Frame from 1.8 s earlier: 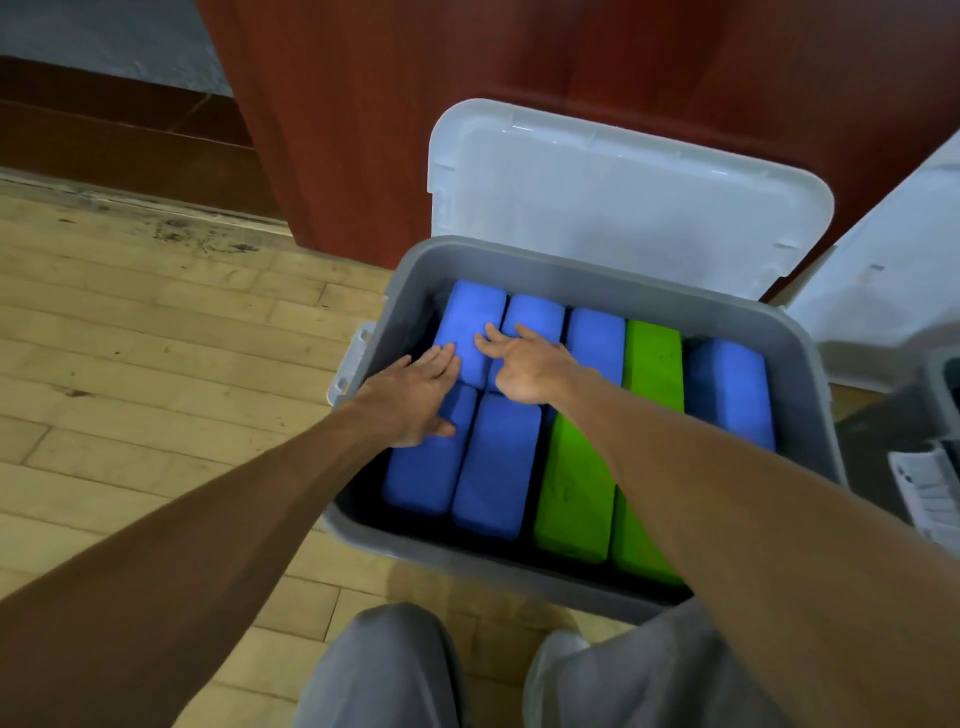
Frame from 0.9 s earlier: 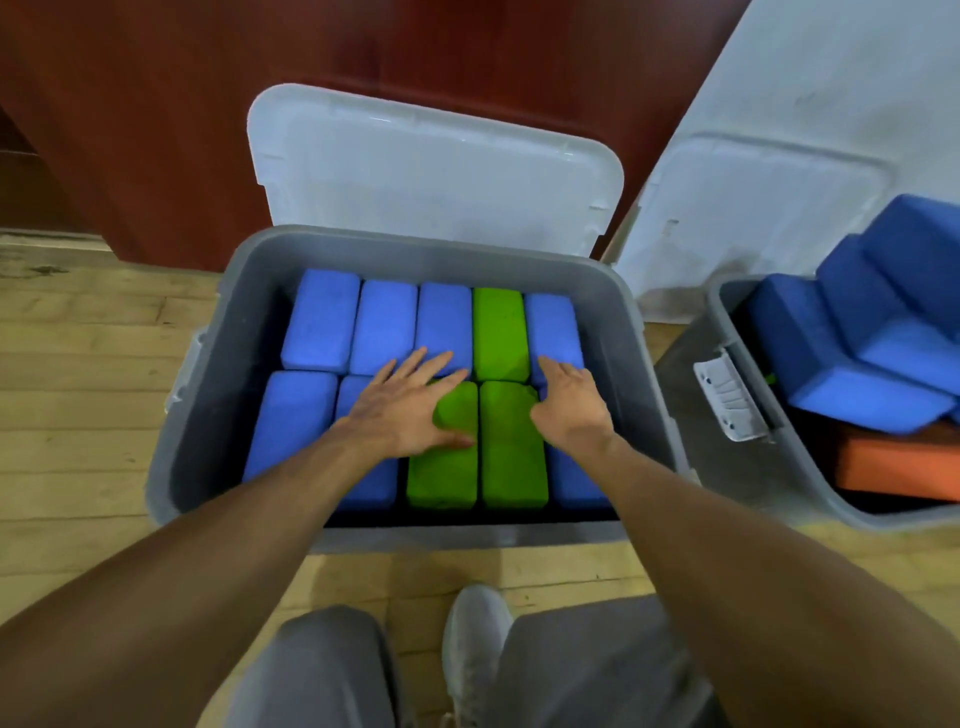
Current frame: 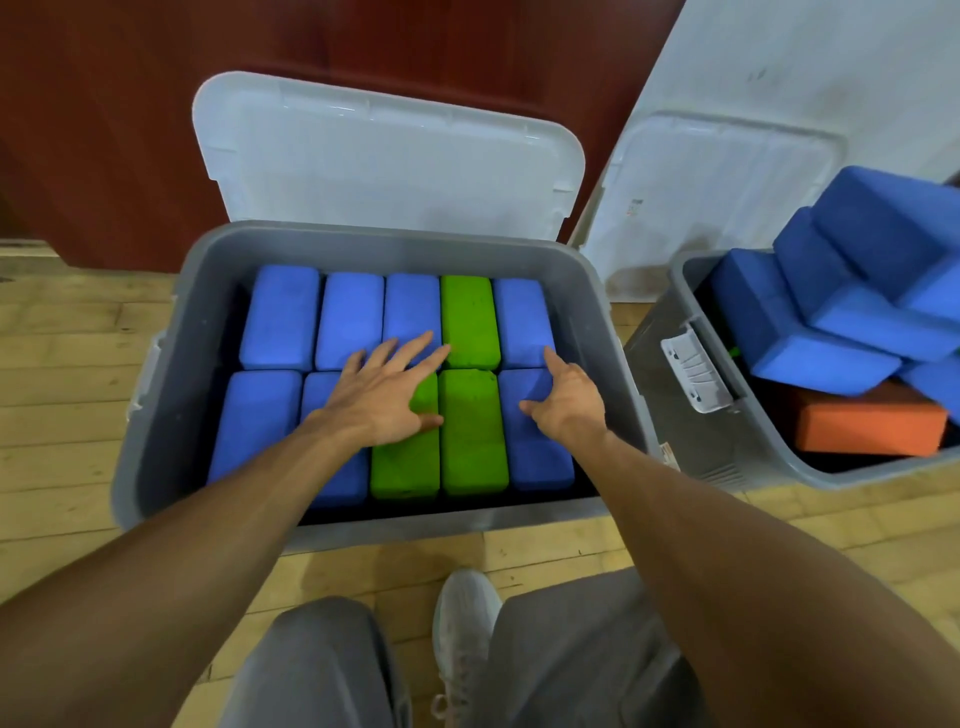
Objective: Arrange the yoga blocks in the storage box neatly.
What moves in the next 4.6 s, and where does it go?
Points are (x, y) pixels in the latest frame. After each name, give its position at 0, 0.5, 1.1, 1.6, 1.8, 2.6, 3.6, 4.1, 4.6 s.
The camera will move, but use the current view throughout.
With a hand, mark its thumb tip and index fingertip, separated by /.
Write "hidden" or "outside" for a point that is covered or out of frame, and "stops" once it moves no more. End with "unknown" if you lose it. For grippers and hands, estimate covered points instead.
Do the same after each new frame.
left hand: (446, 413)/(448, 338) (473, 404)/(451, 344) (382, 401)/(366, 330) (385, 415)/(370, 343) (388, 393)/(368, 350) unknown
right hand: (520, 400)/(550, 346) (520, 400)/(521, 352) (486, 409)/(478, 348) (483, 397)/(481, 355) (472, 378)/(472, 348) unknown

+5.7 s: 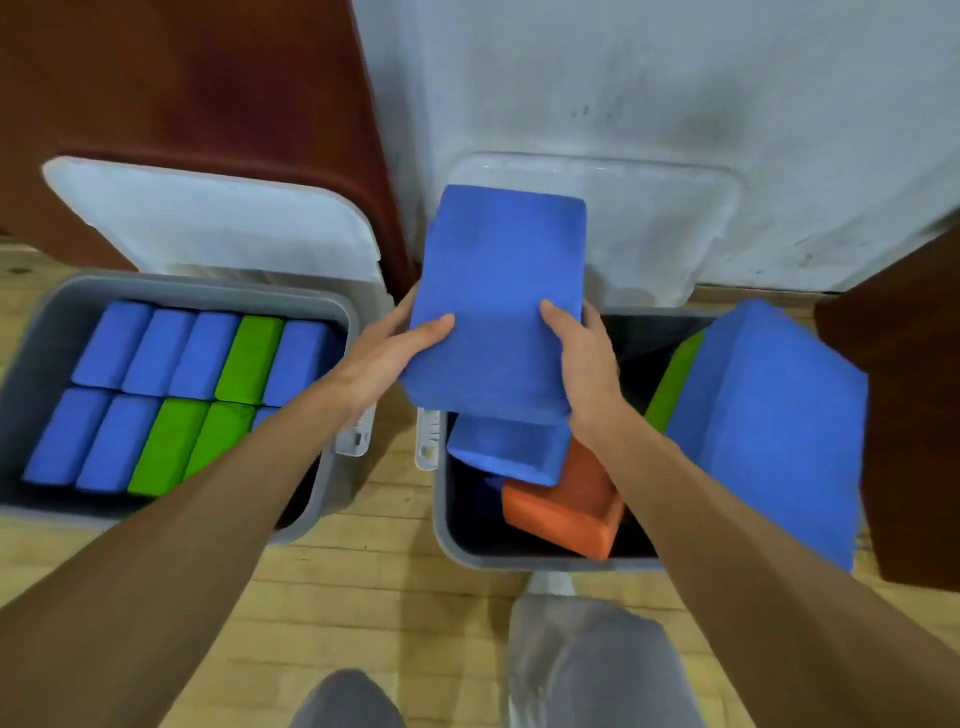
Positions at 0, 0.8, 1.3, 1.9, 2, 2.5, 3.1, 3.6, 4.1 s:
stack of two blue yoga blocks: (499, 300) (397, 323) (389, 334) (389, 324) (392, 324) (354, 326) stops
stacked blue and green yoga blocks: (768, 420) (768, 420) (768, 420) (768, 420) (768, 420) (768, 420) (768, 420) (757, 438) (714, 401)
left hand: (455, 319)/(453, 290) (299, 376)/(321, 375) (244, 384)/(279, 391) (277, 397)/(268, 376) (278, 394)/(257, 363) (412, 431)/(432, 424) (715, 477)/(706, 455) (773, 483)/(714, 441) (737, 434)/(685, 400)
right hand: (542, 306)/(546, 297) (393, 363)/(414, 346) (355, 403)/(418, 380) (386, 384)/(387, 391) (392, 389)/(390, 407) (519, 455)/(513, 445) (801, 478)/(873, 449) (899, 535)/(908, 519) (836, 492)/(766, 451)

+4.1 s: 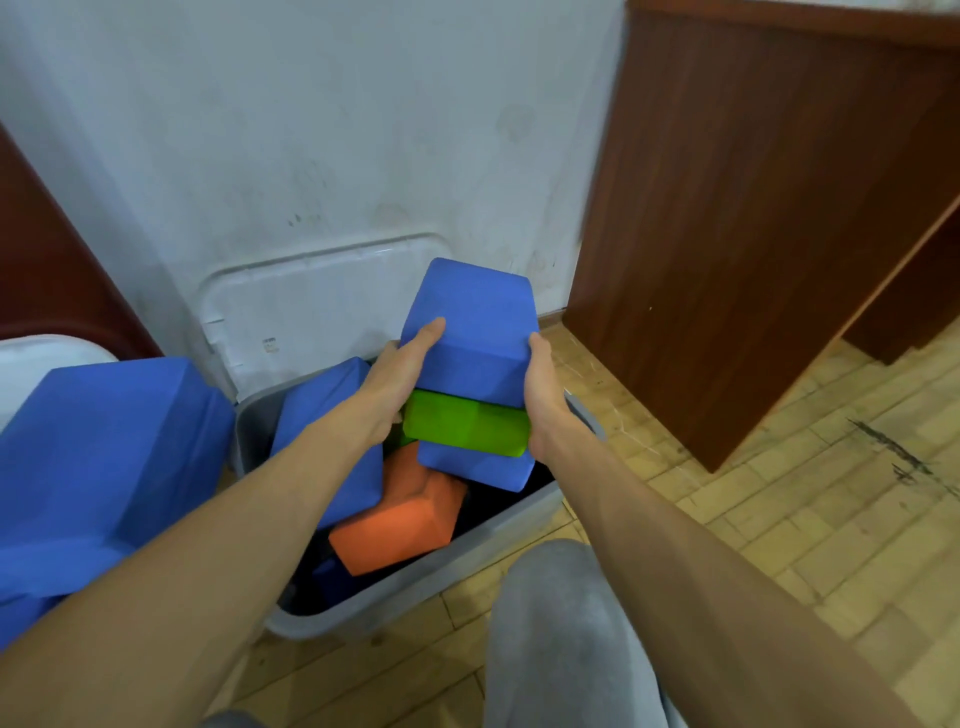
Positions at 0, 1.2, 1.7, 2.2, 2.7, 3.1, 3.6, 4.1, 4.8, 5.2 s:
stacked blue and green yoga blocks: (471, 353) (514, 318) (508, 307) (490, 339) (522, 312) (517, 286) (508, 302) (502, 305) stops
blue yoga block: (477, 464) (477, 464) (456, 427) (432, 448) stops
left hand: (441, 315)/(423, 336) (453, 333)/(474, 341) (460, 385)/(445, 383) (446, 366)/(445, 362) (494, 291)/(485, 306) (485, 273)/(481, 296) (504, 306)/(477, 321) (512, 313)/(485, 325) (489, 319)/(464, 320) (424, 333)/(428, 325)
right hand: (526, 325)/(503, 349) (565, 300)/(560, 316) (568, 300)/(547, 318) (535, 325)/(535, 333) (566, 274)/(557, 288) (580, 272)/(570, 273) (566, 293)/(565, 300) (561, 284)/(550, 294) (562, 270)/(555, 283) (584, 316)/(584, 331)

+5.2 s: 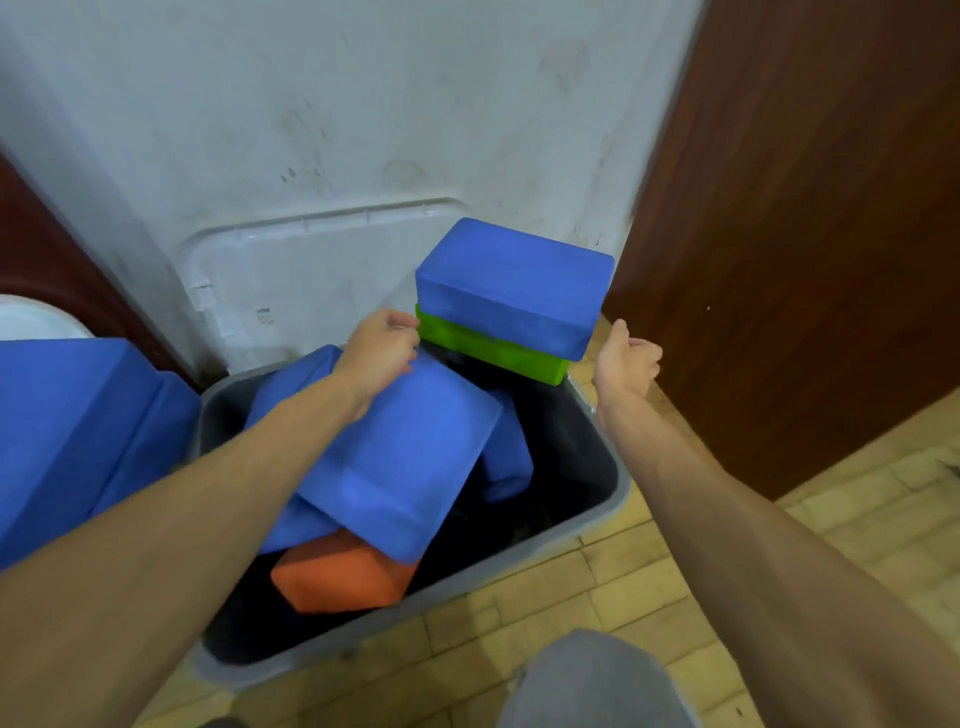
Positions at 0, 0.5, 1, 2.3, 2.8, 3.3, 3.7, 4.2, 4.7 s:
blue yoga block: (402, 455) (404, 448) (311, 378) (232, 431) stops
orange yoga block: (345, 573) (345, 573) (345, 573) (397, 514) (395, 516) (392, 517) (370, 535) (432, 447) (480, 484)
blue yoga block: (507, 447) (507, 447) (507, 447) (492, 437) (525, 453) (526, 460) (547, 446) stops
left hand: (410, 335)/(418, 323) (349, 437)/(325, 444) (245, 398)/(218, 379) (431, 575)/(403, 484) unknown
right hand: (620, 326)/(618, 343) (416, 455)/(437, 494) (420, 390)/(396, 419) (481, 459)/(536, 424) (509, 473)/(561, 432) (522, 481)/(539, 455) (440, 549)/(435, 540) (420, 429)/(436, 393) (490, 472)/(499, 436)

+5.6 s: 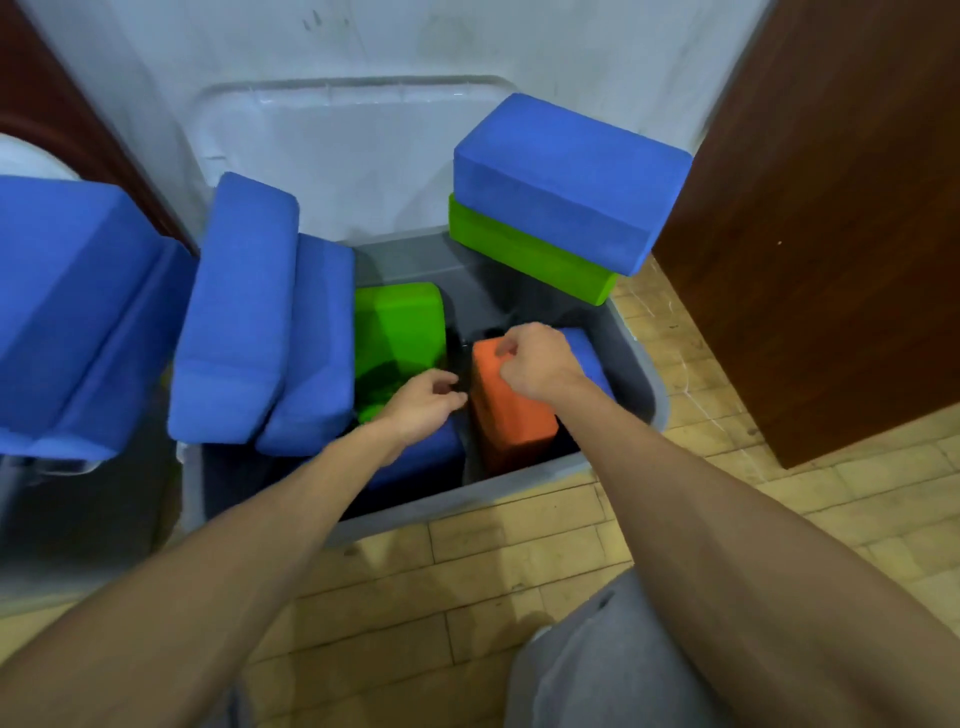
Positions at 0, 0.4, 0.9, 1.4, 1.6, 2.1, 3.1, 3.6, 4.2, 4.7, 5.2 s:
blue yoga block: (235, 308) (235, 308) (208, 294) (146, 273) (168, 293) (111, 165) outside outside stops
creased blue yoga block: (315, 345) (315, 345) (245, 387) (254, 353) (260, 365) (297, 251) outside outside stops
green yoga block: (398, 342) (398, 342) (398, 342) (398, 342) (398, 342) (398, 342) (398, 342) (398, 342) (398, 342) (370, 354) (373, 352)
blue yoga block: (413, 458) (413, 458) (413, 458) (413, 458) (413, 458) (413, 458) (413, 458) (413, 458) (413, 458) (388, 468) (388, 447)
left hand: (465, 394)/(458, 380) (281, 350)/(299, 311) (253, 415)/(155, 306) (212, 334)/(94, 254) (226, 369)/(117, 288) (158, 278)/(39, 166) outside outside (307, 414)/(317, 390) (376, 500)/(364, 434) (369, 475)/(354, 425)
right hand: (510, 364)/(499, 362) (358, 363)/(371, 357) (268, 359)/(304, 366) (271, 326)/(306, 291) (237, 389)/(302, 311) (257, 269)/(368, 218) outside outside (391, 317)/(401, 299) (385, 378)/(392, 334) (385, 378)/(403, 342)

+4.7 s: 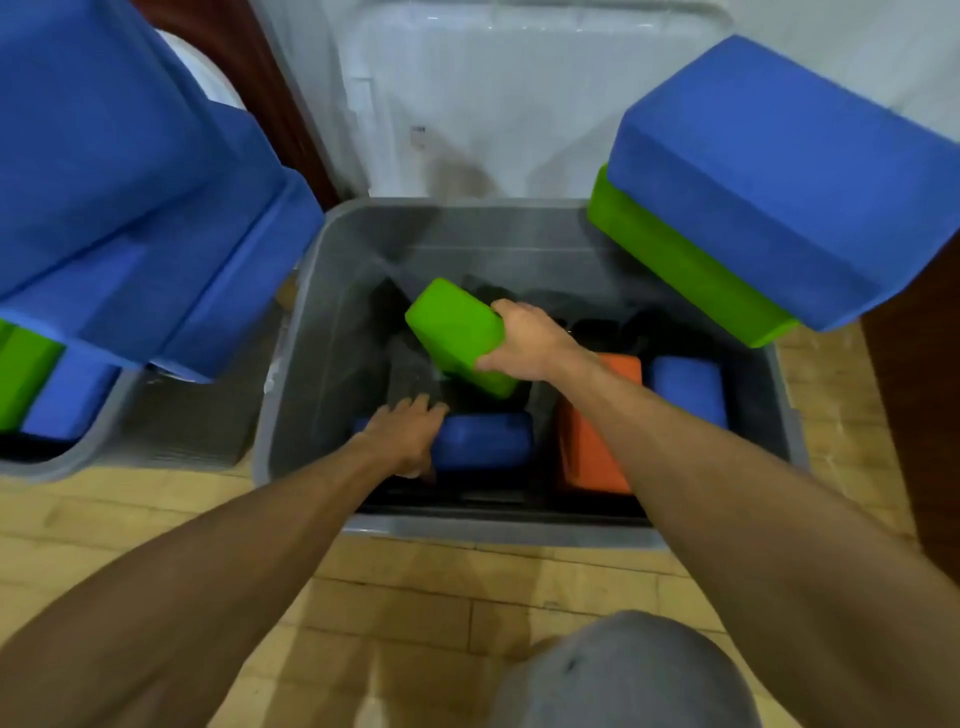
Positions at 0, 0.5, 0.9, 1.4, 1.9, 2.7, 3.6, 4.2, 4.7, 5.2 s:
green yoga block: (463, 336) (464, 335) (469, 325) (492, 312) (494, 349) (510, 332) (531, 435) (551, 433) (536, 429) (536, 429)
blue yoga block: (458, 441) (456, 426) (460, 430) (432, 434) (437, 449) (398, 447) (468, 421) (482, 432) (466, 430) (466, 430)
left hand: (434, 483)/(440, 410) (434, 458)/(432, 399) (447, 449)/(438, 397) (419, 436)/(416, 381) (375, 468)/(435, 386) (457, 424)/(466, 364) (473, 391)/(457, 356) (494, 410)/(468, 364) (483, 371)/(478, 326) (731, 242)/(786, 199)
right hand: (473, 365)/(494, 315) (474, 363)/(503, 326) (474, 354)/(525, 320) (509, 321)/(565, 322) (496, 356)/(561, 317) (511, 355)/(558, 305) (519, 456)/(554, 359) (543, 436)/(580, 355) (576, 373)/(578, 363) outside

